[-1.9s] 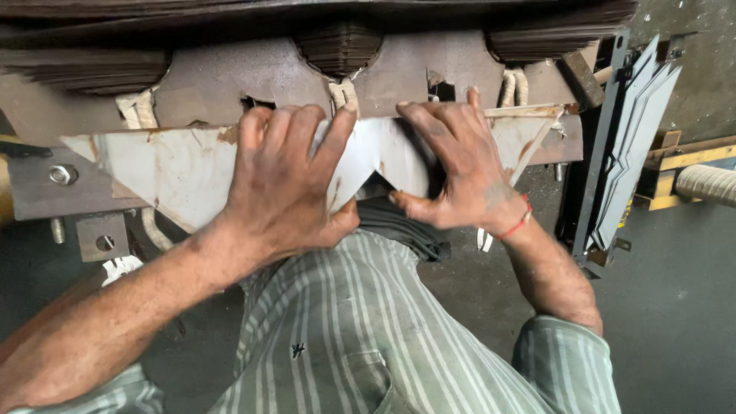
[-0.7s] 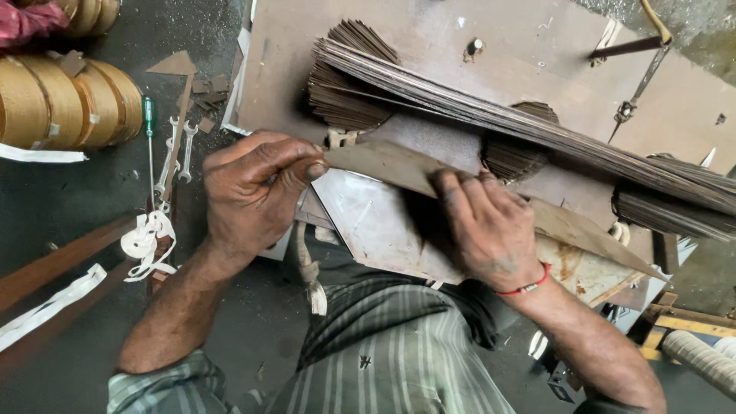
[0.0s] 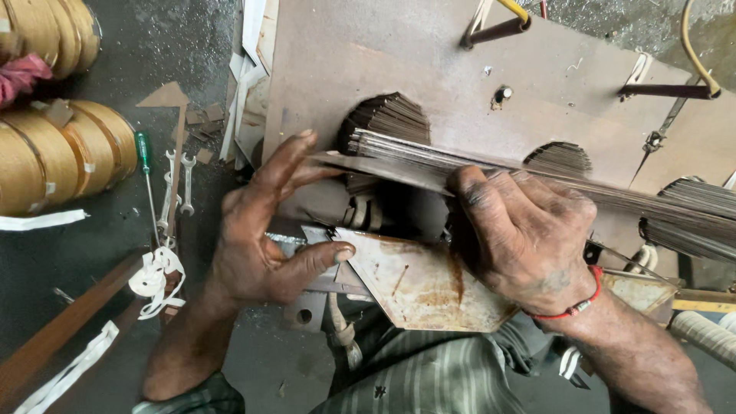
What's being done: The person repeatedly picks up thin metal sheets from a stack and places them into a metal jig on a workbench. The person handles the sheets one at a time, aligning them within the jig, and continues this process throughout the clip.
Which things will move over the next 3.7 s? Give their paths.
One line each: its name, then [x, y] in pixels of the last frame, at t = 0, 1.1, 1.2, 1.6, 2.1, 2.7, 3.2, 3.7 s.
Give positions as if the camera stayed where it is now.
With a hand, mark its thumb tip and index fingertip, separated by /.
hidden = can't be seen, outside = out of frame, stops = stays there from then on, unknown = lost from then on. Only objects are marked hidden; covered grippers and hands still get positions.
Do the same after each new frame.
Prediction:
pale notched metal sheet: [523, 201] [525, 194] [526, 195] [521, 195] [522, 208] [505, 195] [557, 226] [584, 229]
left hand: [342, 248]/[300, 140] [343, 262]/[301, 241] [344, 264]/[297, 244] [343, 265]/[288, 239] [328, 282]/[304, 233] [329, 248]/[319, 169] [304, 158]/[341, 144] [275, 132]/[331, 135]
right hand: [468, 205]/[470, 174] [470, 198]/[468, 161] [470, 197]/[468, 163] [471, 208]/[472, 166] [472, 193]/[458, 171] [434, 195]/[426, 168] [548, 225]/[591, 198] [636, 240]/[674, 223]

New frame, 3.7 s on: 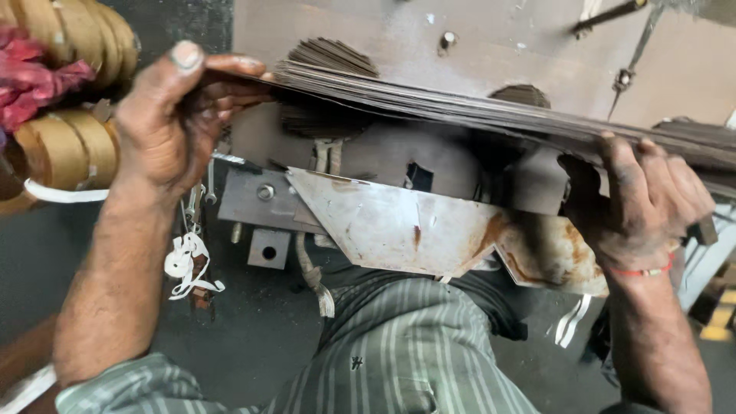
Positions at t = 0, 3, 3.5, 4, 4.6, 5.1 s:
pale notched metal sheet: [495, 132] [495, 165] [496, 155] [517, 143] [507, 147] [535, 136]
right hand: [581, 161]/[613, 137] [557, 160]/[630, 149] [553, 159]/[612, 155] [633, 159]/[645, 153] [631, 174]/[622, 163] [677, 156]/[670, 156]

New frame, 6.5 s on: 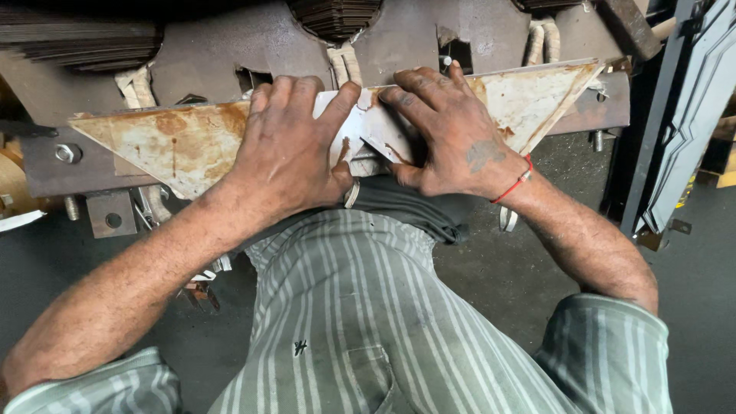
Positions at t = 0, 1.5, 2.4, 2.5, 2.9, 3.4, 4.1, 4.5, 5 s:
rust-streaked notched metal sheet: [366, 115] [383, 115] [436, 21] outside outside outside outside outside outside
left hand: [341, 162]/[349, 80] [256, 144]/[228, 107] [423, 62]/outside [438, 7]/outside outside outside outside outside outside
right hand: [395, 170]/[383, 89] [575, 82]/[578, 81] [633, 15]/outside outside outside outside outside outside outside

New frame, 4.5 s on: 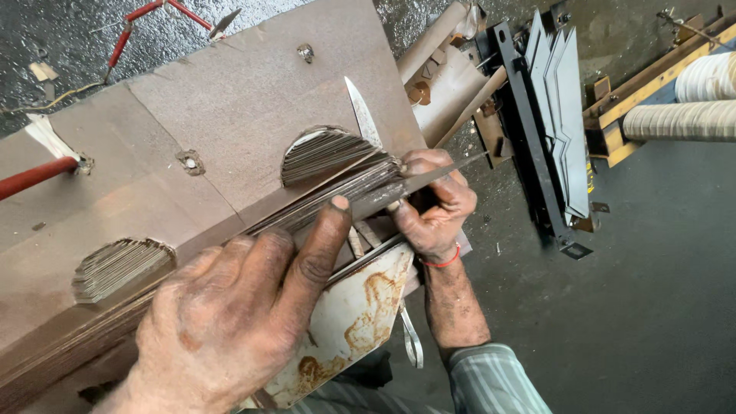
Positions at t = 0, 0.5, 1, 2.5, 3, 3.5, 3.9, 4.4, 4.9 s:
rust-streaked notched metal sheet: [270, 251] [288, 232] [287, 226] [82, 361] [118, 332] [126, 328] [119, 323] [146, 315] hidden
left hand: [280, 268]/[328, 196] [345, 241]/[398, 191] [339, 232]/[401, 181] [25, 406]/[13, 409] [62, 395]/[10, 375] [22, 366]/[21, 337] [32, 389]/[21, 395] [65, 377]/[44, 394] [21, 398]/[10, 364]
right hand: [396, 201]/[403, 175] [384, 190]/[389, 174] [381, 190]/[392, 168] unknown

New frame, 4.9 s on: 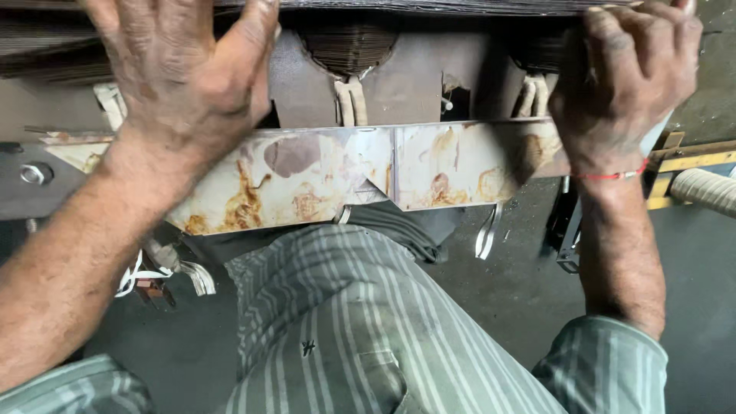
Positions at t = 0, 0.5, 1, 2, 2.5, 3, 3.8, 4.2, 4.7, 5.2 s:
rust-blotched notched metal sheet: [368, 155] [366, 152] [364, 149] [355, 122] outside hidden hidden hidden hidden hidden
rust-edged notched metal sheet: hidden hidden hidden [365, 151] [365, 151] [365, 151] [365, 151] [373, 151] [381, 150] [398, 161]
left hand: [233, 48]/outside [333, 200]/[328, 122] [343, 196]/[353, 103] [77, 164]/[2, 131] unknown
right hand: [576, 47]/[578, 12] [392, 196]/[391, 138] [383, 198]/[386, 128] [451, 143]/[465, 133] outside [304, 142]/[263, 102] [397, 189]/[401, 127] [401, 193]/[401, 139] [403, 191]/[404, 123] [416, 154]/[459, 150]

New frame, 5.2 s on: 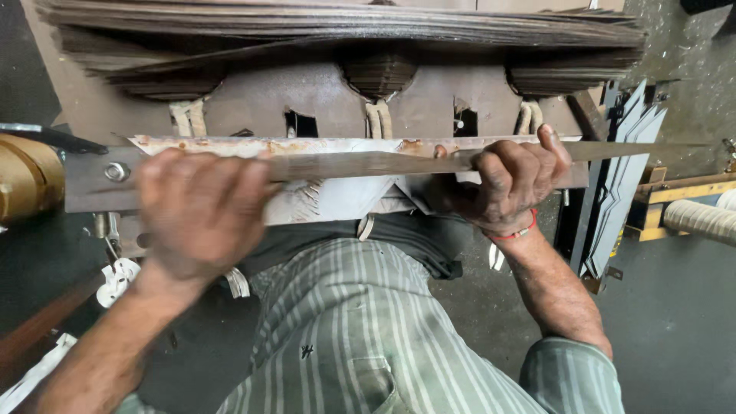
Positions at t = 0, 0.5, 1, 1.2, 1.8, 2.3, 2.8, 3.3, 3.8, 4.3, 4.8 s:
rust-edged notched metal sheet: [420, 163] [395, 126] [381, 120] [384, 123] [385, 125] [381, 142] [391, 220] [404, 222] [402, 211] [403, 201] [403, 175]
left hand: [270, 182]/[263, 154] [140, 152]/[82, 126] [167, 146]/[96, 112] [163, 149]/[85, 107] [147, 151]/[60, 110] [111, 160]/[32, 107] [53, 241]/[19, 217] [97, 236]/[65, 233] [92, 247]/[63, 232] [107, 230]/[77, 219] [102, 182]/[69, 171]
right hand: [433, 162]/[471, 154] [442, 133]/[442, 125] [460, 138]/[464, 127] [460, 139]/[464, 129] [454, 151]/[457, 126] [447, 158]/[447, 138] [431, 226]/[432, 213] [422, 213]/[419, 207] [424, 184]/[419, 178] [432, 195]/[418, 179] [432, 198]/[424, 172]

